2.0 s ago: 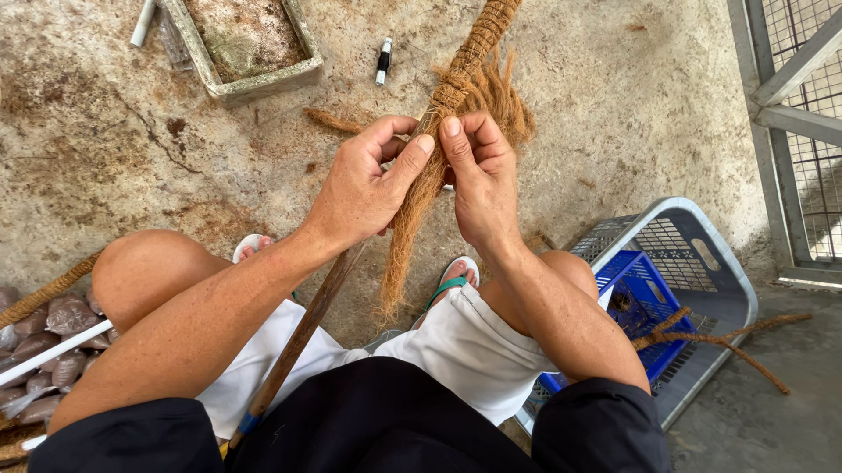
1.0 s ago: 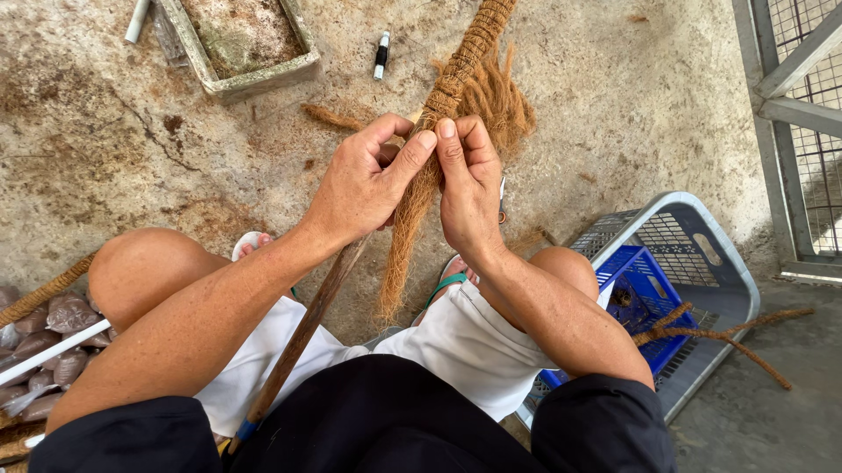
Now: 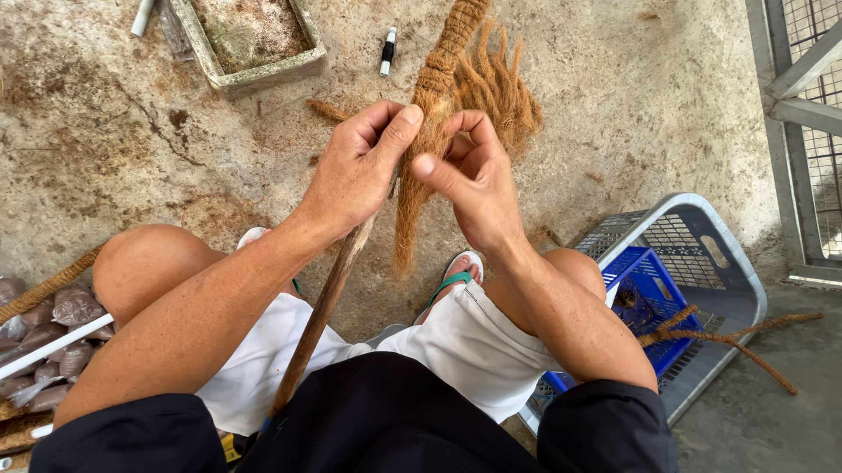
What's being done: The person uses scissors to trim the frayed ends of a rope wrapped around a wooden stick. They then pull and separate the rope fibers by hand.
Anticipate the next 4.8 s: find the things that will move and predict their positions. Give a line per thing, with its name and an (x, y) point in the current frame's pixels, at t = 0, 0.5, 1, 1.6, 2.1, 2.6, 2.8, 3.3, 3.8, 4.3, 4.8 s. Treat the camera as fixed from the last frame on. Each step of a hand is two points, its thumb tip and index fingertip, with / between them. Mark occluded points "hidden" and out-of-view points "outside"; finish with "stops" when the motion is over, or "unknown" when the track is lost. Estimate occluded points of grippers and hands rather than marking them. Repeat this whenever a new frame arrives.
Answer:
wooden stick wrapped in coir rope: (408, 145) (398, 143) (397, 147) (399, 148) (409, 156) (425, 158) (427, 157) (424, 148) (425, 151) (422, 150) (364, 139)
left hand: (414, 115)/(423, 134) (398, 102)/(417, 128) (399, 111)/(407, 140) (404, 112)/(405, 149) (413, 130)/(411, 158) (428, 145)/(430, 156) (428, 143)/(425, 164) (439, 183)/(425, 124) (426, 174)/(420, 122) (425, 164)/(422, 118) (382, 129)/(379, 86)
right hand: (424, 160)/(442, 130) (406, 167)/(417, 142) (394, 173)/(406, 168) (408, 169)/(413, 176) (436, 144)/(459, 120) (442, 135)/(441, 110) (444, 134)/(440, 121) (440, 131)/(437, 124) (436, 133)/(438, 131) (436, 135)/(439, 133) (508, 66)/(503, 71)

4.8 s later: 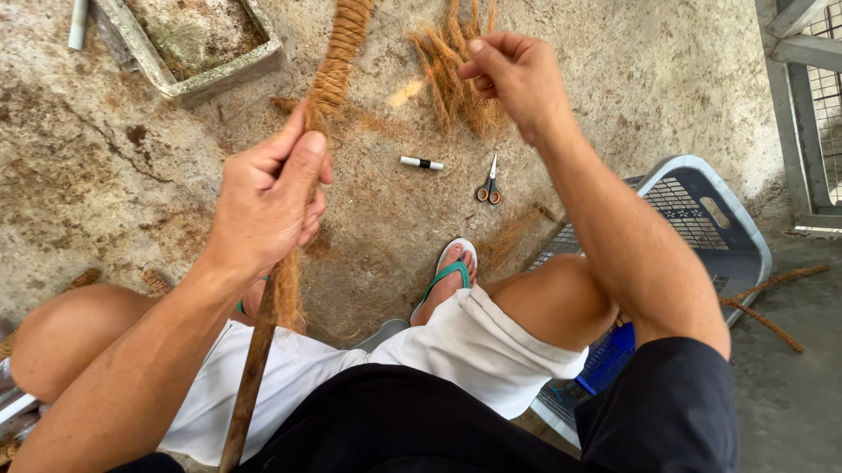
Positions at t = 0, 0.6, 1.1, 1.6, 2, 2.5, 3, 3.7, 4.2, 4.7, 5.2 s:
wooden stick wrapped in coir rope: (307, 158) (304, 119) (304, 106) (297, 101) (282, 102) (361, 81) outside outside outside outside (333, 11)
strip of brown coir fiber: (455, 33) (455, 33) (455, 37) outside outside outside outside (455, 14) outside (438, 73) (469, 32)
left hand: (322, 147)/(318, 94) (312, 117)/(311, 75) (308, 107)/(303, 66) (304, 92)/(297, 52) (292, 89)/(287, 34) (376, 59)/(385, 17) outside outside outside outside outside
right hand: (472, 46)/(468, 50) (452, 71)/(462, 49) (458, 56)/(468, 35) (474, 8)/(476, 10) outside outside outside (417, 87)/outside (510, 55)/(529, 15) outside (474, 6)/outside

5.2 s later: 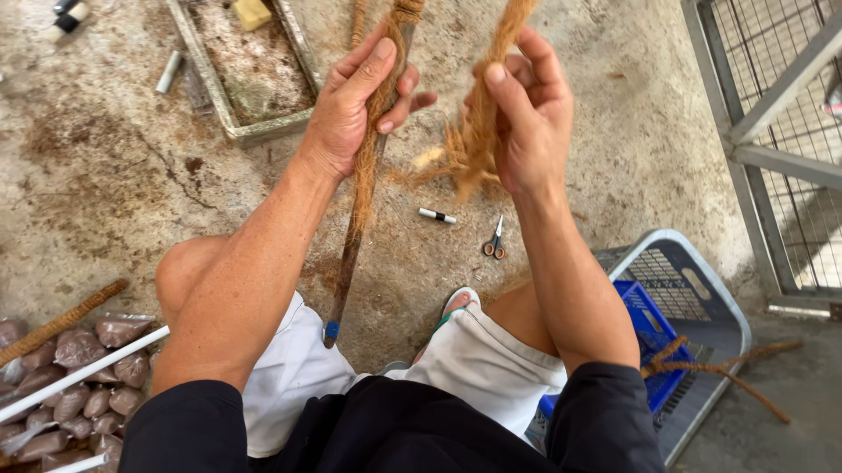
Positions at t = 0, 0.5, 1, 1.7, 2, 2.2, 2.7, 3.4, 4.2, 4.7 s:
wooden stick wrapped in coir rope: (392, 68) (387, 71) (403, 89) (422, 100) (424, 103) (424, 103) (411, 108) (339, 71) (254, 74) (271, 66)
strip of brown coir fiber: (488, 92) (423, 121) (432, 128) (437, 142) (424, 146) (419, 149) (400, 158) (355, 139) (297, 159) (306, 187)
left hand: (388, 55)/(418, 47) (373, 58)/(397, 34) (390, 75)/(414, 37) (417, 90)/(437, 53) (419, 101)/(433, 59) (420, 106)/(435, 60) (426, 112)/(441, 78) (323, 30)/(356, 50) (210, 3)/(253, 51) (221, 12)/(281, 20)
right hand: (494, 73)/(511, 31) (424, 159)/(455, 58) (427, 128)/(449, 65) (441, 112)/(448, 77) (438, 109)/(441, 80) (435, 114)/(441, 78) (418, 141)/(431, 75) (362, 196)/(373, 157) (349, 280)/(335, 229) (368, 277)/(334, 271)

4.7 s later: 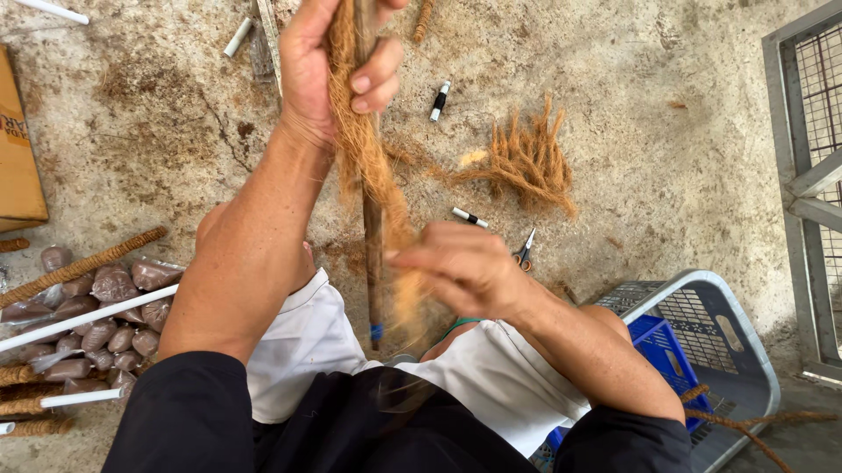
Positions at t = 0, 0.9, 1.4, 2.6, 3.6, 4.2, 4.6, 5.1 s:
wooden stick wrapped in coir rope: (363, 46) (435, 76) (464, 104) (485, 121) (480, 123) (477, 125) (466, 115) (466, 111)
strip of brown coir fiber: (375, 171) (422, 190) (426, 194) (456, 178) (455, 174) (453, 184) (451, 177) (452, 170)
left hand: outside/(383, 1) (420, 38)/(454, 61) (456, 87)/(504, 68) (481, 117)/(513, 122) (467, 112)/(511, 100) (489, 144)/(498, 142) (468, 104)/(506, 119) (461, 93)/(492, 112)
right hand: (415, 271)/(386, 258) (485, 156)/(483, 147) (519, 148)/(522, 126) (506, 142)/(522, 111) (478, 153)/(495, 119) (482, 163)/(486, 125) (548, 135)/(569, 99) (488, 171)/(532, 105)

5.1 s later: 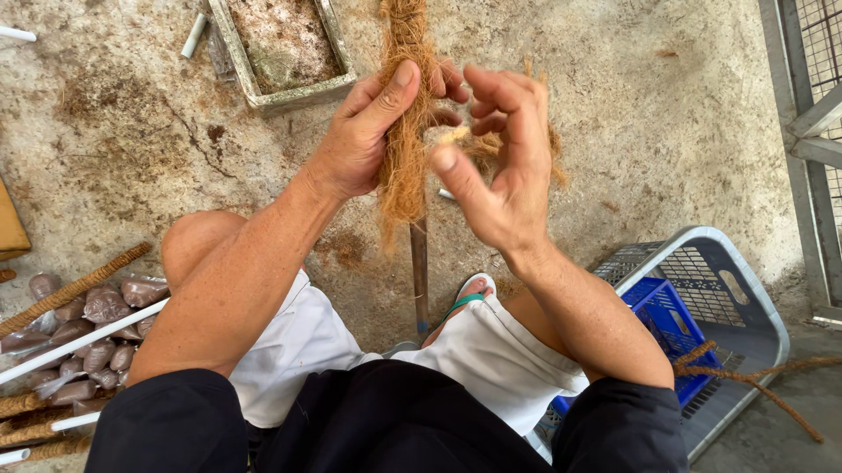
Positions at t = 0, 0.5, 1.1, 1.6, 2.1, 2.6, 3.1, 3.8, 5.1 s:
wooden stick wrapped in coir rope: (409, 92) (392, 87) (397, 89) (396, 92) (402, 101) (428, 109) (430, 103) (425, 112) (379, 163)
strip of brown coir fiber: (405, 155) (391, 139) (392, 134) (390, 137) (402, 147) (435, 100) (433, 95) (432, 98) hidden
left hand: (400, 73)/(437, 90) (372, 60)/(417, 77) (377, 60)/(438, 79) (375, 61)/(430, 78) (417, 85)/(440, 90) (449, 119)/(421, 82) (443, 110)/(419, 59) (444, 118)/(412, 46) (445, 180)/(419, 155)
right hand: (438, 152)/(474, 77) (393, 200)/(407, 150) (395, 186)/(407, 149) (404, 168)/(419, 136) (461, 141)/(468, 136) (415, 133)/(487, 59) (444, 87)/(486, 42) (443, 110)/(442, 87) (443, 161)/(450, 145)

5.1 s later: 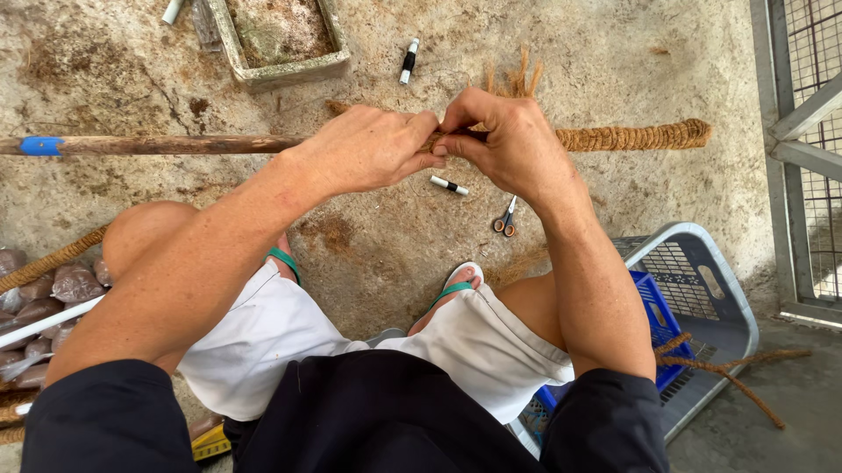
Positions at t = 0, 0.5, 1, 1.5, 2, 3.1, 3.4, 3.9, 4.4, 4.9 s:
wooden stick wrapped in coir rope: (375, 142) (363, 90) (390, 90) (396, 85) (408, 135) (426, 98) stops
strip of brown coir fiber: hidden (329, 126) (362, 125) (375, 120) (373, 161) (385, 139) (407, 126) (418, 117) (424, 109) (430, 100)
left hand: (443, 164)/(417, 136) (405, 66)/(404, 92) (423, 61)/(424, 105) (443, 94)/(450, 102) (437, 150)/(436, 171) (420, 97)/(432, 81) (423, 92)/(444, 38) (443, 111)/(449, 30) (449, 129)/(453, 64) (450, 120)/(459, 47)
right hand: (442, 144)/(450, 127) (507, 84)/(508, 69) (420, 100)/(450, 81) (453, 86)/(473, 82) (446, 151)/outside (449, 97)/(456, 48) (459, 77)/(470, 29) (463, 71)/(474, 27) (457, 76)/(469, 34) (458, 78)/(471, 34)

